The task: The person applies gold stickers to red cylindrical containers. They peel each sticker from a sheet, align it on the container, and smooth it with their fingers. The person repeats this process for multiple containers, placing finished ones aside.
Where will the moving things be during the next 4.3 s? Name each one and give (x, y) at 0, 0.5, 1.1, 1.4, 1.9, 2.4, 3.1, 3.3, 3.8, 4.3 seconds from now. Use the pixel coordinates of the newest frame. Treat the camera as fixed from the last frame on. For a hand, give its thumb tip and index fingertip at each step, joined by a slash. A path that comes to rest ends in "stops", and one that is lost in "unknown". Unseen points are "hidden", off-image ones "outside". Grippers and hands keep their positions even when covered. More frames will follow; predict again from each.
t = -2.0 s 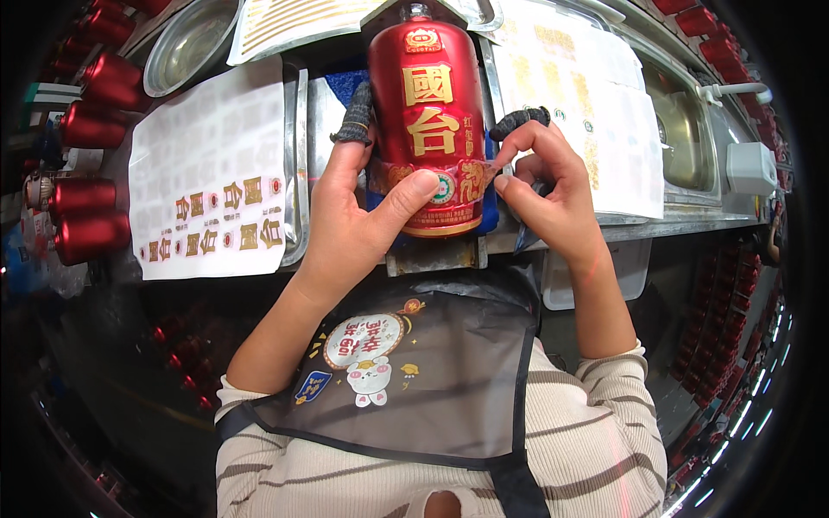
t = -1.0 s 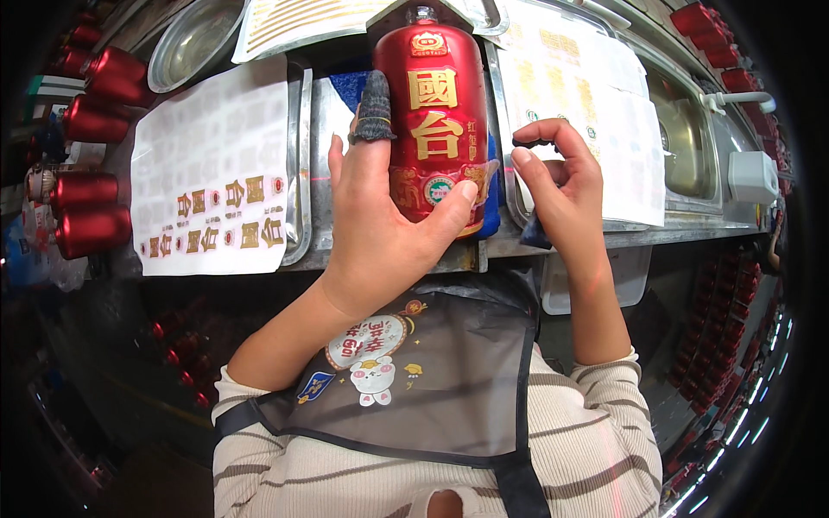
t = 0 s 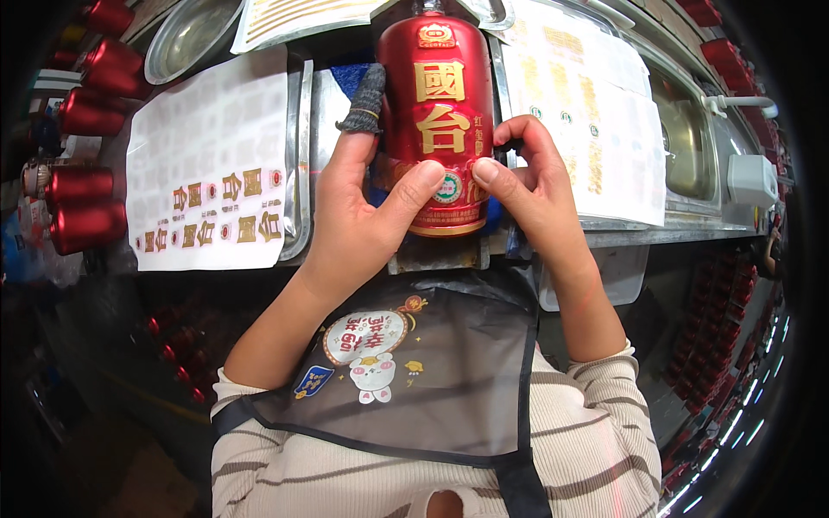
dark blue squeegee card: hidden hidden hidden (519, 270) (531, 259) (513, 275) (510, 272) (519, 259) (503, 299) (529, 281)
left hand: (437, 165)/(402, 91) (438, 169)/(400, 94) (447, 167)/(408, 101) (421, 205)/(395, 119) (398, 188)/(393, 128) (429, 210)/(395, 121) (432, 209)/(398, 121) (441, 202)/(400, 123) (458, 195)/(415, 142) (449, 190)/(411, 131)
right hand: (474, 163)/(493, 143) (454, 173)/(498, 150) (474, 161)/(499, 140) (491, 199)/(503, 151) (509, 192)/(505, 148) (483, 205)/(499, 148) (483, 195)/(498, 149) (491, 183)/(498, 146) (495, 224)/(500, 171) (521, 199)/(509, 160)

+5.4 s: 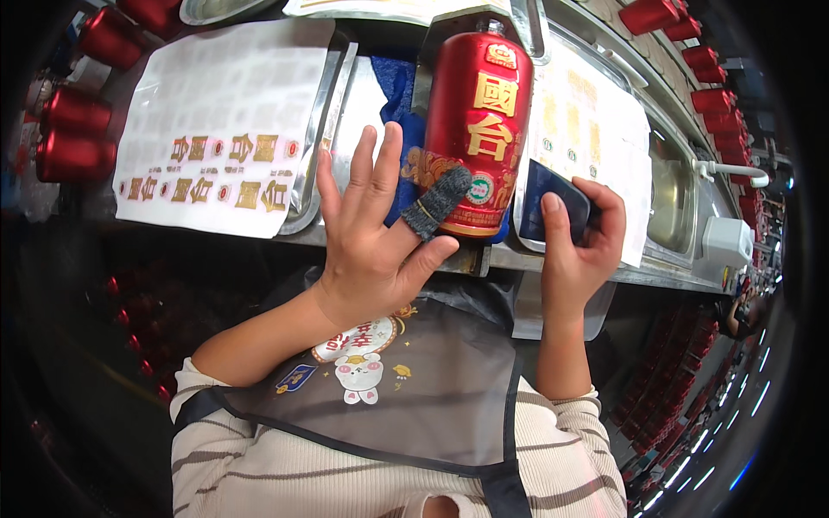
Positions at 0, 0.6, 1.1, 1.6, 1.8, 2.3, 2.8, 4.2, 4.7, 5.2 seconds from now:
dark blue squeegee card: (553, 205) (493, 209) (463, 324) (541, 216) (534, 217) (499, 229) (453, 241) (526, 203) (547, 212) (515, 250)
wide gold patterned sticker: (469, 181) (461, 169) (490, 164) (489, 184) (487, 184) (486, 181) (490, 184) (467, 182) stops
left hand: (455, 242)/(444, 198) (425, 236)/(409, 165) (481, 231)/(462, 93) (486, 176)/(435, 92) (485, 181)/(438, 93) (474, 181)/(441, 100) (439, 177)/(433, 99) (470, 224)/(464, 99) (467, 252)/(431, 102) (479, 175)/(435, 121)
right hand: (541, 200)/(568, 182) (489, 223)/(504, 195) (465, 308)/(424, 267) (535, 216)/(563, 185) (526, 216)/(555, 188) (487, 227)/(507, 205) (480, 268)/(456, 231) (517, 209)/(534, 186) (547, 195)/(550, 180) (498, 185)/(511, 184)

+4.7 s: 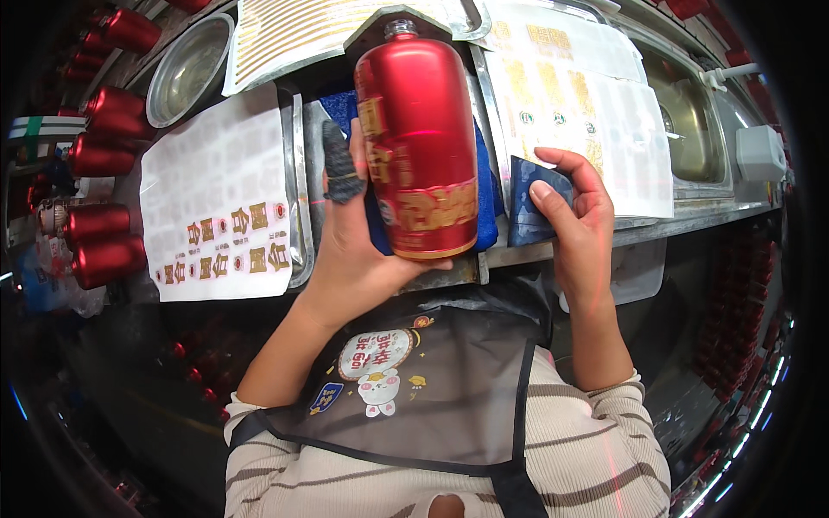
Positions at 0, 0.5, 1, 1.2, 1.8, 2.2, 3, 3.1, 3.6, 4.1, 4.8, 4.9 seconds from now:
dark blue squeegee card: (536, 201) (502, 256) (529, 217) (518, 215) (506, 222) (525, 178) (523, 241) (507, 218) (467, 213) (450, 253) (526, 191) (538, 186)
wide gold patterned sticker: (434, 207) (432, 207) (431, 206) (436, 204) (428, 196) (446, 199) (440, 203) (436, 204) (420, 204) (455, 200) (435, 204) (426, 208)
left hand: (456, 267)/(375, 133) (432, 198)/(387, 149) (437, 256)/(371, 144) (443, 241)/(381, 146) (439, 237)/(372, 147) (419, 236)/(426, 192) (424, 235)/(402, 171) (428, 232)/(396, 164) (422, 237)/(398, 152) (449, 231)/(426, 139) (450, 263)/(387, 145) (435, 263)/(372, 151)
right hand: (529, 184)/(532, 164) (462, 196)/(486, 184) (526, 173)/(522, 163) (498, 210)/(519, 162) (495, 212)/(521, 184) (510, 177)/(529, 156) (481, 255)/(492, 235) (490, 229)/(504, 205) (478, 232)/(461, 210) (468, 266)/(446, 255) (526, 186)/(535, 172) (540, 167)/(542, 153)

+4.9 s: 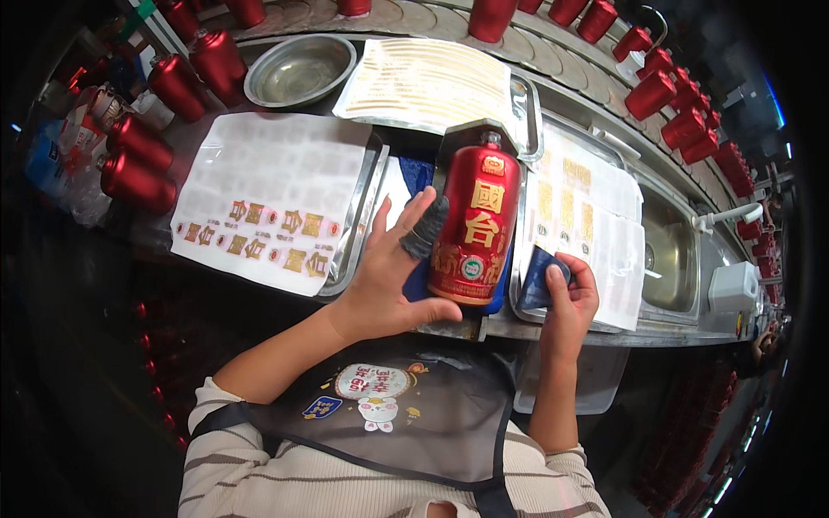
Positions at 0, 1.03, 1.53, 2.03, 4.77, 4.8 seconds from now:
red bottle with gold lettering: (475, 223) (194, 319) (181, 368) (166, 300) hidden hidden
dark blue squeegee card: (543, 278) (469, 223) (423, 192) hidden (561, 301) (559, 301)
left hand: (458, 312)/(447, 210) (174, 307)/(161, 290) (166, 355)/(163, 362) (157, 292)/(154, 296) (380, 47)/(360, 50) (372, 38)/(352, 41)
right hand: (549, 264)/(552, 254) (392, 309)/(348, 231) (424, 209)/(410, 171) (496, 191)/(491, 155) (546, 260)/(564, 211) (549, 250)/(565, 206)

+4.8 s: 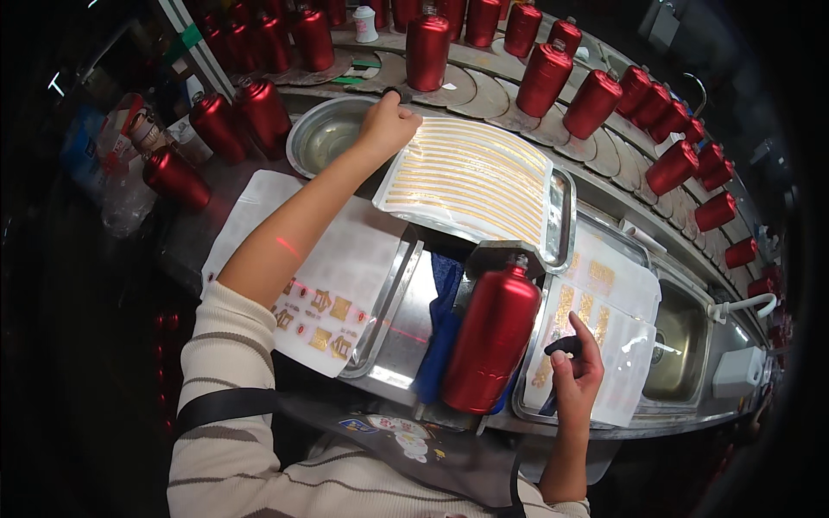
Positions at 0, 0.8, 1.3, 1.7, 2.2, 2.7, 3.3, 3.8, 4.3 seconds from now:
dark blue squeegee card: (551, 399) (552, 382) (587, 306) (662, 338) hidden hidden (504, 439) stops
thin gold strip sticker: hidden hidden hidden (640, 264) (553, 374) (479, 398) (478, 384) stops
left hand: (420, 118)/(400, 116) (429, 121)/(420, 113) (538, 114)/(531, 104) (639, 234)/(636, 209) (548, 356)/(544, 337) (460, 393)/(465, 363) (452, 373)/(454, 343) (473, 382)/(459, 318) (455, 367)/(443, 314)
right hand: (551, 356)/(573, 315) (552, 340)/(567, 312) (593, 263)/(610, 219) (649, 287)/(644, 277) (560, 387)/(566, 387) (496, 404)/(503, 405) (501, 389)/(509, 395) stops

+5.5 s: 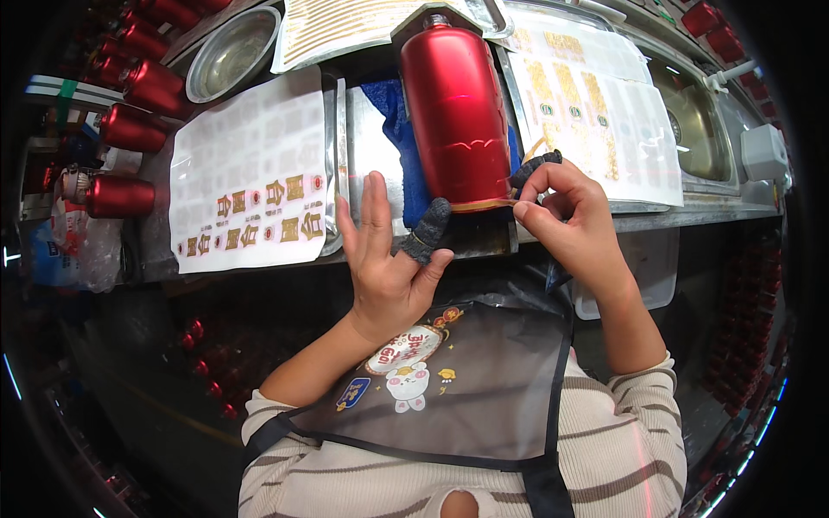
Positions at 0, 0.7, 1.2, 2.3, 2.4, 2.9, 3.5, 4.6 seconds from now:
left hand: (446, 254)/(431, 225) (484, 207)/(501, 183) (444, 250)/(427, 209) (452, 229)/(482, 205) (482, 211)/(510, 180) (442, 250)/(431, 215) (468, 213)/(450, 151) (465, 224)/(439, 160)

